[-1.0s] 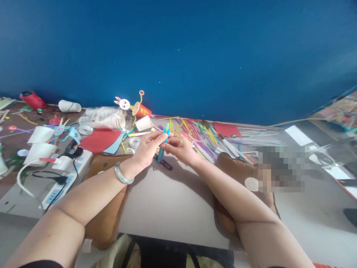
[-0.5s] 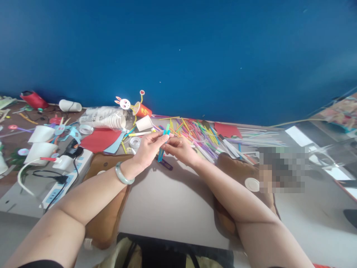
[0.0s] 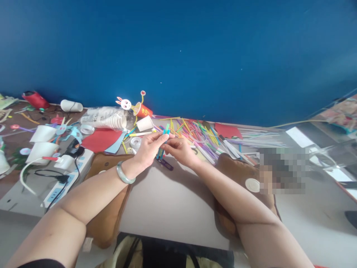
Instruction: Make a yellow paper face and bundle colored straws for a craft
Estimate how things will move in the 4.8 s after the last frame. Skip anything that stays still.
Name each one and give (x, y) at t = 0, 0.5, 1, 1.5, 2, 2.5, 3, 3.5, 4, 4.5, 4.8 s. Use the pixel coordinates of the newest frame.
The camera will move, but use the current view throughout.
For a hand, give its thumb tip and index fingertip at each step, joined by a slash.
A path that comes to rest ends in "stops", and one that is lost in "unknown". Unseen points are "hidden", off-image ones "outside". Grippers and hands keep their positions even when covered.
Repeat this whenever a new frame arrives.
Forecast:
bundle of blue and green straws: (163, 144) (186, 173) (161, 206) (168, 169) (161, 139) (161, 138) (164, 140) stops
roll of clear tape: (136, 142) (136, 142) (134, 142) (171, 123) (176, 130) (175, 130) (176, 135) (176, 137) stops
left hand: (170, 134)/(175, 136) (188, 178)/(192, 182) (168, 224)/(172, 220) (175, 168)/(179, 175) (161, 130)/(163, 134) (164, 129)/(166, 131) (167, 132)/(171, 131) (166, 130)/(170, 131) (169, 136)/(174, 136) (169, 135)/(172, 138) (167, 132)/(168, 134)
right hand: (160, 144)/(167, 154) (165, 146)/(162, 146) (140, 146)/(137, 144) (179, 115)/(173, 122) (179, 139)/(179, 136) (175, 141)/(175, 132) (175, 144)/(180, 139) (175, 142)/(176, 141) (178, 145)/(172, 144) stops

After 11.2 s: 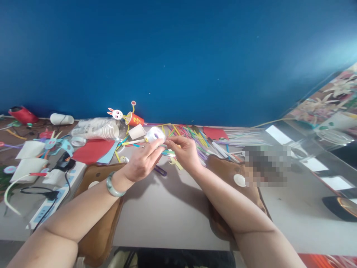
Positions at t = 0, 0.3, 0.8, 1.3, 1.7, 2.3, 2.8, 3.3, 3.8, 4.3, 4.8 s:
bundle of blue and green straws: (159, 153) (160, 153) (154, 146) (153, 145) (154, 146) (149, 144) (154, 149) (156, 152) (156, 153) stops
roll of clear tape: (156, 136) (157, 137) (159, 138) (158, 137) (159, 139) (160, 135) (165, 145) (166, 147) (169, 148) (170, 152) (168, 151)
left hand: (159, 154)/(167, 147) (160, 155)/(168, 150) (160, 146)/(162, 145) (159, 144)/(160, 144) (160, 146)/(162, 144) (151, 133)/(153, 134) (160, 140)/(161, 141) (163, 144)/(167, 143) (163, 144)/(165, 145) stops
right hand: (164, 140)/(163, 142) (166, 141)/(167, 145) (168, 142)/(169, 145) (167, 137)/(165, 144) (163, 140)/(167, 143) (175, 134)/(178, 138) (171, 140)/(174, 142) (169, 139)/(172, 142) (169, 137)/(172, 140) (167, 136)/(171, 140) (167, 137)/(170, 141)

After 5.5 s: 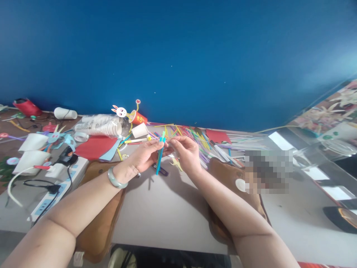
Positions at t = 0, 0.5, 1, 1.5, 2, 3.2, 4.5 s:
roll of clear tape: (170, 150) (181, 142) (172, 149) hidden hidden hidden hidden
left hand: (166, 141)/(166, 145) (164, 139)/(166, 142) (167, 143)/(166, 152) stops
right hand: (172, 139)/(172, 141) (180, 134)/(182, 135) (170, 145)/(169, 146) (169, 145)/(168, 149) (169, 145)/(166, 147) (171, 145)/(173, 145) (169, 144)/(168, 145)

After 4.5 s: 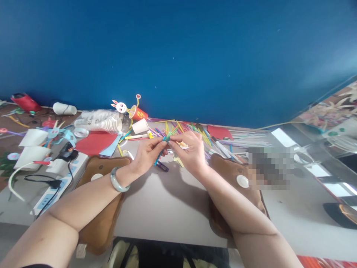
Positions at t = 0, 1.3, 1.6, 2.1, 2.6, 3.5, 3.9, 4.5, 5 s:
bundle of blue and green straws: (162, 150) (159, 149) (159, 147) (157, 143) (158, 143) (158, 144) (158, 144) (162, 148) (161, 149)
roll of clear tape: hidden (176, 147) (175, 146) (169, 140) (170, 137) (174, 130) (171, 136) (168, 135) (164, 136)
left hand: (168, 141)/(169, 148) (166, 139)/(166, 147) (166, 138)/(166, 144) (163, 135)/(165, 138) (164, 136)/(165, 139) (164, 135)/(163, 141) (163, 135)/(160, 136) (168, 139)/(162, 142) (169, 141)/(163, 145)
right hand: (170, 140)/(169, 141) (168, 143)/(165, 138) (168, 142)/(166, 137) (163, 141)/(169, 134) (170, 141)/(170, 133) (173, 139)/(175, 136) (170, 140)/(172, 135) (170, 141)/(170, 141) (170, 141)/(170, 142)

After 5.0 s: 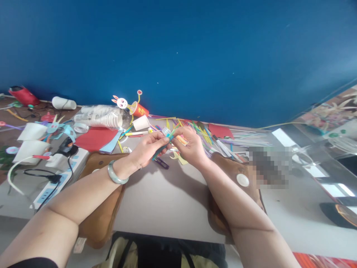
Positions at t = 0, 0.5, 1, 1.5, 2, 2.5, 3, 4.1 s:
bundle of blue and green straws: (163, 146) (163, 147) (161, 148) (161, 151) (161, 150) (163, 150) (163, 149) (165, 153)
roll of clear tape: (166, 132) (164, 132) (163, 133) (164, 135) (163, 135) (163, 136) (164, 136) (165, 140)
left hand: (171, 138)/(164, 142) (171, 138)/(166, 143) (174, 141)/(168, 145) (173, 142)/(168, 144) (172, 140)/(168, 144) (172, 141)/(170, 146) (172, 142)/(169, 148) (177, 153)/(174, 152)

